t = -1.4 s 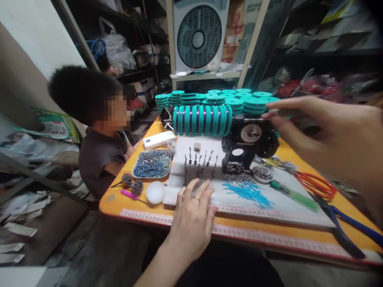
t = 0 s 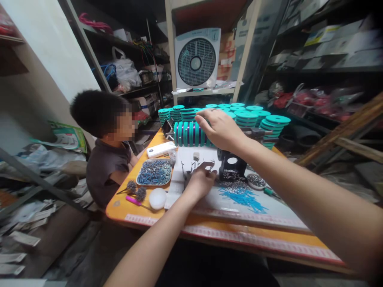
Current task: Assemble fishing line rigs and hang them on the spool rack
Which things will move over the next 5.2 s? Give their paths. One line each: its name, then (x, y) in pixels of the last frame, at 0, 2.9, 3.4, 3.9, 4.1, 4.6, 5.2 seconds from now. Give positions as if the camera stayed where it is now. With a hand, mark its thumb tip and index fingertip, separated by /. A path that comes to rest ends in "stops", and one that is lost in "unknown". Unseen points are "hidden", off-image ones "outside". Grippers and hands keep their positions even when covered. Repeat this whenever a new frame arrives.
thin blue tube: hidden hidden hidden hidden (267, 221) (240, 231) (241, 237)
left hand: (216, 171)/(213, 166) (217, 239)/(223, 243) unknown
right hand: (196, 118)/(198, 117) (255, 207)/(248, 197) (244, 198)/(243, 195) (274, 198)/(266, 192) (271, 220)/(258, 210) (250, 239)/(241, 219) (246, 235)/(245, 237)

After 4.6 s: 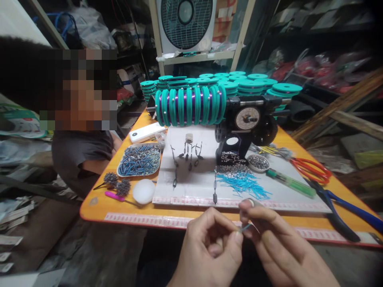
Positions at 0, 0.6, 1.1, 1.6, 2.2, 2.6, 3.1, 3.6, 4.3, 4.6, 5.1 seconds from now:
green lighter: (291, 183) (291, 183) (303, 183) (308, 284) (294, 279) (319, 200) (293, 186) stops
thin blue tube: (245, 228) (245, 235) (262, 241) (284, 261) (283, 264) (270, 259) (238, 245) (243, 245) (250, 244) (251, 242) (246, 242)
left hand: (251, 236)/(234, 240) (244, 243)/(235, 250) (239, 240)/(252, 250) (266, 254)/(274, 262) (268, 257)/(276, 266) (253, 256)/(264, 265) (229, 248)/(235, 252) (230, 249)/(232, 238) (238, 248)/(243, 246) (233, 247)/(241, 246) (227, 251)/(235, 254)
right hand: (257, 237)/(245, 212) (253, 234)/(251, 233) (305, 196)/(299, 177) (302, 254)/outside (289, 255)/outside (320, 212)/(300, 196) (243, 257)/(240, 237) unknown

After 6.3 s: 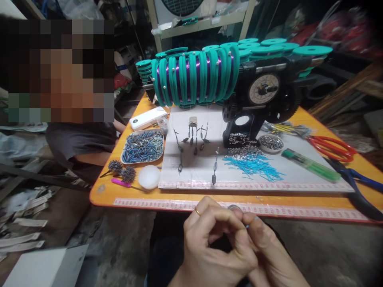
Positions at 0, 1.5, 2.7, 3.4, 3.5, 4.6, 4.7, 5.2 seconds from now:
right hand: (247, 224)/(230, 221) (242, 223)/(239, 223) (241, 228)/(239, 227) (243, 229)/(238, 229) (242, 229)/(237, 228) stops

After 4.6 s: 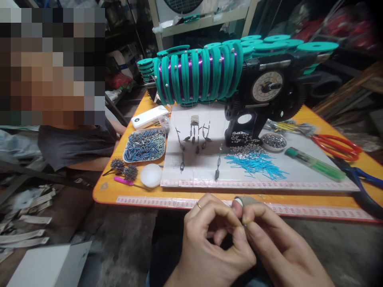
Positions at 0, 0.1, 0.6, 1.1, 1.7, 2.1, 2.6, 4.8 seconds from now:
thin blue tube: (245, 226) (245, 226) (245, 226) (246, 225) (247, 225) (256, 226) (254, 226) hidden
left hand: (233, 228)/(236, 231) (234, 228)/(236, 231) (235, 228)/(237, 232) (235, 226)/(238, 230) (234, 229)/(236, 229) (235, 230)/(238, 230) (235, 229)/(237, 229) (156, 207)/(154, 196)
right hand: (244, 227)/(237, 226) (244, 228)/(238, 226) (243, 229)/(238, 227) (244, 229)/(240, 230) (240, 231)/(235, 224) (240, 230)/(240, 225) (246, 232)/(236, 215) unknown

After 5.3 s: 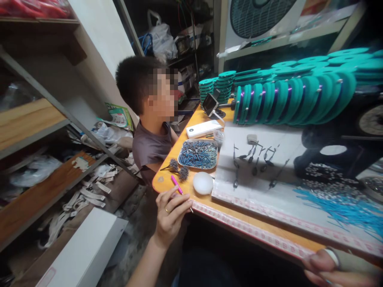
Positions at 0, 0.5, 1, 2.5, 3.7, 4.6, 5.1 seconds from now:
pink-handled needle tool: (177, 186) hidden hidden hidden (182, 181) (188, 183) (188, 183)
left hand: (185, 206)/(192, 202) (291, 283)/(303, 284) (291, 281)/(304, 286) (227, 231)/(240, 233) (231, 189)/(234, 194) outside/(296, 286) (318, 285)/outside

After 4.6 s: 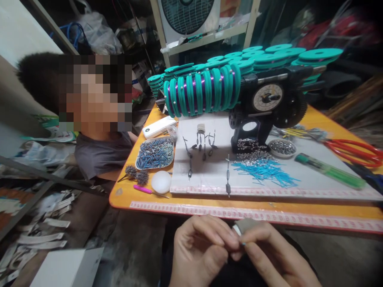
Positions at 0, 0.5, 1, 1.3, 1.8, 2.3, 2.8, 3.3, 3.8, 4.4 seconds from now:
thin blue tube: hidden (257, 242) (257, 245) (256, 245) (251, 239) (249, 234) (247, 234) (253, 236) (257, 239) (255, 235)
left hand: (223, 255)/(222, 252) (244, 238)/(250, 237) (241, 235)/(250, 242) (238, 238)/(250, 244) (237, 234)/(245, 237) (237, 231)/(241, 224) (233, 227)/(244, 233) (237, 231)/(247, 235) (234, 228)/(251, 235) (238, 233)/(249, 236)

